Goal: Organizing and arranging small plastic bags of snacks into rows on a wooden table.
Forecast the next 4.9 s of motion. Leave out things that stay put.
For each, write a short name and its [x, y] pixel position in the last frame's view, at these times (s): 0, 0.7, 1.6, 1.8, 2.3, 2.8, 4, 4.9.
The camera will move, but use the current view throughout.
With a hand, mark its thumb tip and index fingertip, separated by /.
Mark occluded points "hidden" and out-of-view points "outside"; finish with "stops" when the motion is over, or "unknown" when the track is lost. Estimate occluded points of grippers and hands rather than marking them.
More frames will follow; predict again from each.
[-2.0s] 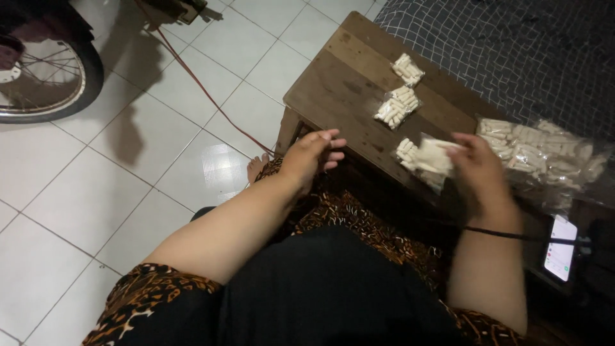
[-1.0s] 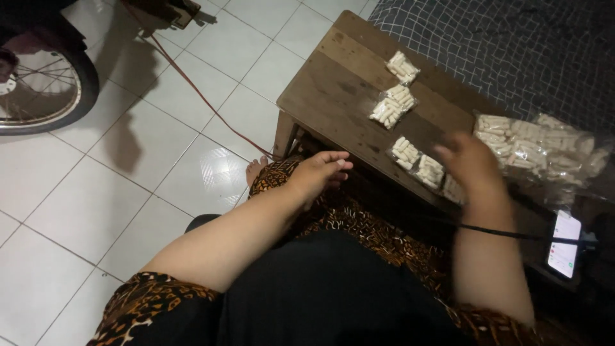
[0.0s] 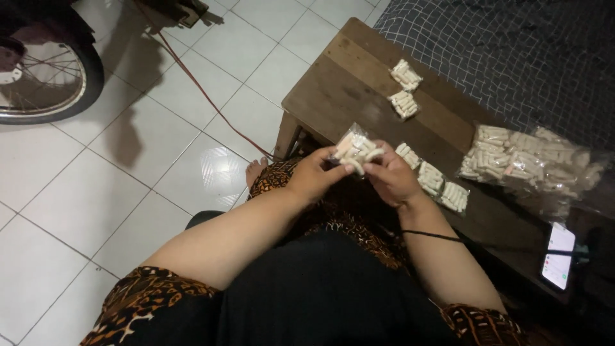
small bag of white snack sticks: [355, 152] [352, 178] [352, 182] [351, 180] [351, 183] [354, 185] [354, 186] [348, 187]
left hand: [354, 168]/[340, 149] [346, 172]/[353, 163] [351, 166]/[354, 161] [348, 162]/[350, 159] [350, 162]/[351, 164] [347, 162]/[353, 159] [340, 164]/[354, 157] [346, 166]/[352, 152]
right hand: [364, 168]/[367, 146] [374, 179]/[368, 178] [385, 158]/[382, 151] [366, 179]/[370, 150] [371, 165]/[372, 161] [378, 173]/[374, 163] [379, 175]/[369, 179] [370, 188]/[363, 181]

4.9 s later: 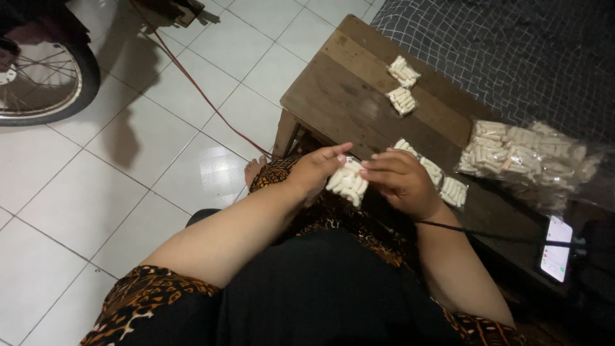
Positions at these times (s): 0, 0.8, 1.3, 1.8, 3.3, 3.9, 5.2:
small bag of white snack sticks: [348, 182] [354, 187] [350, 162] [373, 146] [380, 139] stops
small bag of white snack sticks: [402, 100] [402, 100] [402, 100] [402, 100] [398, 98] [348, 160] [359, 177]
left hand: [345, 161]/[351, 147] [358, 179]/[358, 167] [346, 158]/[340, 144] [346, 153]/[338, 144] [343, 160]/[340, 152] [347, 160]/[342, 144] [353, 175]/[358, 167]
right hand: [370, 182]/[362, 175] [369, 176]/[368, 179] [365, 175]/[363, 152] [382, 154]/[386, 138] [392, 113]/[408, 95] [361, 154]/[351, 151] [394, 159]/[397, 133]

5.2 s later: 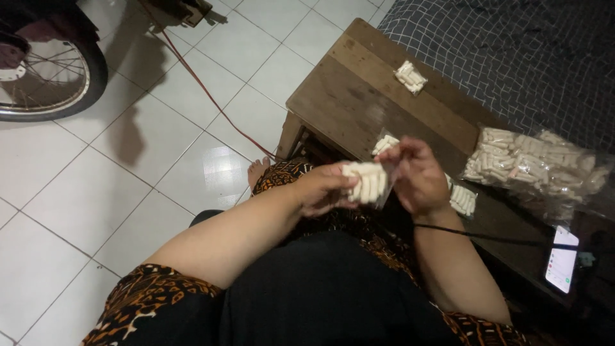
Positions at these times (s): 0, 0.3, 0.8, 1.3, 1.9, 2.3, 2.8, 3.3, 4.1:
small bag of white snack sticks: [366, 183] [352, 153] [359, 178] [356, 175] [361, 181] [362, 183] [361, 180] [361, 180] [357, 189]
left hand: [359, 180]/[364, 172] [349, 162]/[348, 149] [353, 165]/[354, 158] [350, 158]/[353, 153] [352, 163]/[357, 155] [354, 169]/[360, 160] [358, 177]/[360, 157] [359, 179]/[359, 153] [357, 171]/[359, 149]
right hand: [402, 165]/[405, 139] [372, 170]/[382, 140] [378, 161]/[377, 151] [375, 159]/[375, 152] [380, 168]/[379, 162] [384, 175]/[379, 177] [382, 172]/[373, 175] [375, 171]/[371, 166] [372, 191]/[373, 173]

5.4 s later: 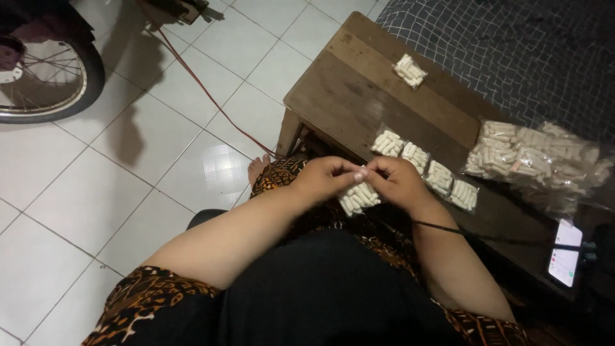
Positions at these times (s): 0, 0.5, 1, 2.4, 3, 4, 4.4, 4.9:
small bag of white snack sticks: [358, 195] [350, 178] [369, 134] [361, 129] stops
small bag of white snack sticks: [409, 70] [409, 70] [409, 70] [409, 80] [353, 163] [357, 192] [361, 195] [361, 202]
left hand: [363, 177]/[361, 170] [346, 154]/[348, 150] [332, 141]/[331, 131] [336, 145]/[338, 139] [352, 170]/[348, 158] [361, 175]/[356, 171] [359, 188]/[356, 153] [360, 202]/[360, 159]
right hand: [363, 174]/[364, 176] [362, 173]/[359, 159] [381, 144]/[387, 126] [413, 89]/[420, 80] [367, 179]/[368, 150] [365, 199]/[369, 180] [396, 196]/[376, 188] [379, 190]/[379, 174]

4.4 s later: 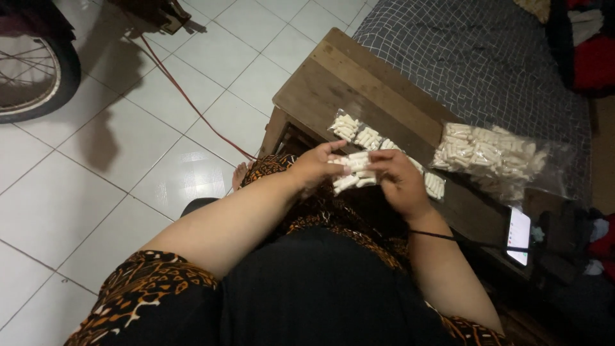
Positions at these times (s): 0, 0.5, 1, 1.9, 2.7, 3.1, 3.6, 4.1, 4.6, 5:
small bag of white snack sticks: [354, 171] [354, 174] [356, 178] [353, 165] [351, 191] [347, 195] [357, 188] [349, 174] [344, 182] [344, 179]
left hand: [348, 171]/[342, 143] [350, 182]/[348, 146] [354, 173]/[353, 162] [350, 174]/[347, 160] [355, 189]/[354, 180] [353, 191]/[352, 183] [353, 176]/[359, 174] [356, 188]/[355, 168] [346, 187]/[346, 176] [351, 183]/[351, 171]
right hand: [382, 177]/[365, 168] [368, 169]/[367, 156] [367, 172]/[370, 155] [376, 162]/[384, 148] [364, 179]/[358, 170] [361, 184]/[360, 179] [385, 172]/[387, 171] [363, 172]/[367, 169] [378, 171]/[372, 169] [353, 186]/[358, 181]

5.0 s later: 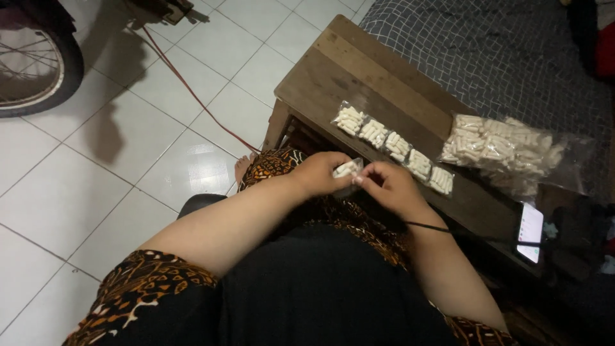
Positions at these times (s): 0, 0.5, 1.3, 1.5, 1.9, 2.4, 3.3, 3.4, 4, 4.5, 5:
left hand: [355, 179]/[354, 167] [353, 190]/[354, 176] [354, 184]/[352, 171] [355, 190]/[354, 177] [359, 176]/[358, 165] [357, 159]/[359, 156] [358, 163]/[358, 159] [358, 165]/[358, 158] [354, 160]/[353, 154] [355, 159]/[358, 152] [352, 159]/[358, 152]
right hand: [357, 182]/[361, 177] [374, 181]/[375, 184] [365, 183]/[370, 178] [376, 181]/[380, 180] [380, 177]/[379, 158] [367, 170]/[368, 164] [369, 166]/[368, 164] [373, 163]/[370, 160] [370, 166]/[370, 158] [372, 167]/[370, 158] [374, 171]/[371, 162]

